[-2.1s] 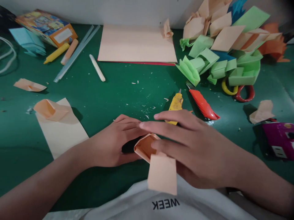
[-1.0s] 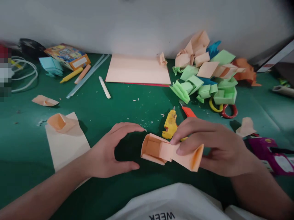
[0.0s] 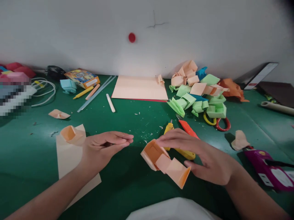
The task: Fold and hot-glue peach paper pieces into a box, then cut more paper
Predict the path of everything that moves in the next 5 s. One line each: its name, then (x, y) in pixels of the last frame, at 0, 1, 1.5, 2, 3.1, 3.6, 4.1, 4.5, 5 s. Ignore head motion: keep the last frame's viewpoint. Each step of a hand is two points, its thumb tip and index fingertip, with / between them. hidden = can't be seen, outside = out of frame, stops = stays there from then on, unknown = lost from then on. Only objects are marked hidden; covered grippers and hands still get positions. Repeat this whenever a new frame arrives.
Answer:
left hand: (129, 143)/(126, 145) (128, 141)/(126, 143) (131, 148)/(127, 151) (133, 151)/(122, 156) (132, 149)/(126, 152) (131, 147)/(126, 152) (128, 144)/(122, 151) (123, 144)/(118, 153) (132, 148)/(126, 151)
right hand: (184, 169)/(161, 147) (183, 172)/(159, 149) (181, 171)/(159, 151) (179, 167)/(160, 152) (182, 164)/(166, 164) stops

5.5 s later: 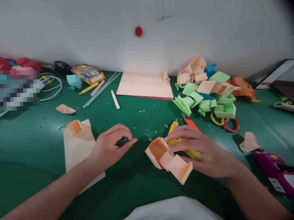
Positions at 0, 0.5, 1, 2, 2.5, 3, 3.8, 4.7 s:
peach paper box with long flap: (167, 160) (176, 162) stops
left hand: (135, 139)/(130, 142) (151, 132)/(149, 136) (172, 125)/(168, 127) (173, 141)/(172, 135) (176, 143)/(175, 137) (179, 147)/(176, 140) (168, 129)/(168, 132) (152, 129)/(156, 134)
right hand: (180, 155)/(169, 153) (178, 141)/(170, 133) (182, 124)/(177, 121) (183, 132)/(189, 140) (185, 136)/(190, 142) (188, 136)/(192, 143) (185, 134)/(190, 140) (169, 118)/(161, 111)

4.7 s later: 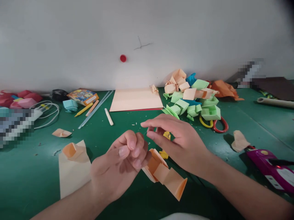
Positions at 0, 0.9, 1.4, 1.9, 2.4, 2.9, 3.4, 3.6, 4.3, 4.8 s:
peach paper box with long flap: (163, 174) (163, 174) (163, 174) (163, 174) (165, 169) (144, 158) (147, 158) (144, 159) (147, 164) (147, 164)
left hand: (129, 148)/(132, 152) (145, 159)/(145, 159) (139, 153)/(136, 157) unknown
right hand: (149, 133)/(142, 128) (155, 153)/(155, 161) (179, 135)/(182, 143) (188, 162)/(180, 144) (181, 156)/(177, 147) (198, 169)/(187, 157) (200, 190)/(179, 169) (199, 193)/(177, 176) (197, 203)/(182, 185) (191, 193)/(178, 186)

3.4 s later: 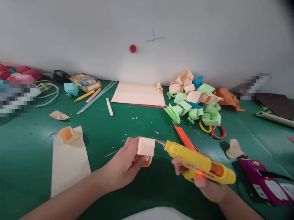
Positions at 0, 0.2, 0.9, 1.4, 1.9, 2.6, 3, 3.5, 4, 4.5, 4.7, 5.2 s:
peach paper box with long flap: (145, 151) (143, 151) (145, 155) (145, 155) (144, 157) (145, 157) (145, 156) stops
yellow hot glue gun: (198, 164) (199, 169) (193, 175) (187, 172) (189, 174) (186, 180) (189, 184) (193, 186) (196, 184) (199, 182) (200, 181) (200, 177)
left hand: (145, 155)/(150, 152) (144, 151)/(150, 147) (147, 155)/(149, 159) (144, 156)/(149, 157) (146, 157)/(148, 160) (148, 159)/(150, 159) (149, 157)/(151, 157) (145, 155)/(151, 154) (143, 154)/(148, 156) (145, 153)/(150, 154) (145, 153)/(150, 153) (144, 154)/(149, 155)
right hand: (194, 188)/(176, 166) (195, 189)/(173, 172) (192, 199)/(176, 181) (187, 188)/(173, 181) (185, 186)/(174, 179) (183, 189)/(175, 184) (187, 195)/(178, 188) (189, 195)/(183, 188) (190, 191)/(186, 188) (193, 189)/(192, 187) (193, 189)/(193, 187) (191, 183)/(193, 185)

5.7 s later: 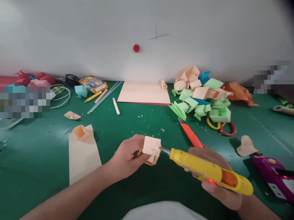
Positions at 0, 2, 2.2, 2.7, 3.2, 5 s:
left hand: (151, 149)/(154, 153) (152, 151)/(155, 156) (153, 151)/(155, 157) (153, 153)/(157, 161) (153, 152)/(157, 156) (152, 151)/(156, 155)

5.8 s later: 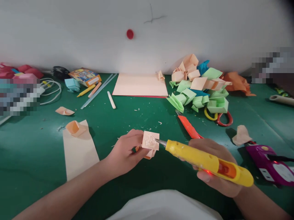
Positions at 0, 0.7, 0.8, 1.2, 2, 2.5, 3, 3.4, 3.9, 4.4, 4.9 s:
peach paper box with long flap: (149, 144) (150, 144) (150, 144) (148, 143) (145, 140) (144, 141) (148, 145) (145, 141) (145, 141) (145, 142) (145, 146)
yellow hot glue gun: hidden hidden hidden hidden (167, 129) (158, 122) stops
narrow peach paper sheet: (80, 153) (80, 153) (80, 153) (80, 153) (80, 153) (80, 153) (80, 153) (80, 153) (80, 153) (80, 153) (87, 157)
left hand: (149, 145)/(153, 147) (149, 145)/(154, 147) (149, 145)/(153, 148) (147, 144)/(150, 148) (139, 140)/(143, 147) (142, 148)/(144, 147) (148, 153)/(152, 149) (143, 144)/(144, 145) (144, 138)/(143, 140) (84, 117)/(95, 116) (79, 123)/(84, 126)
right hand: (201, 173)/(190, 164) (193, 169)/(197, 171) (196, 169)/(197, 170) (201, 166)/(194, 161) (175, 136)/(170, 128) (176, 132)/(173, 134) (186, 133)/(181, 134) (156, 142)/(152, 136) (147, 141)/(146, 139) (153, 138)/(153, 142) (153, 142)/(148, 147)

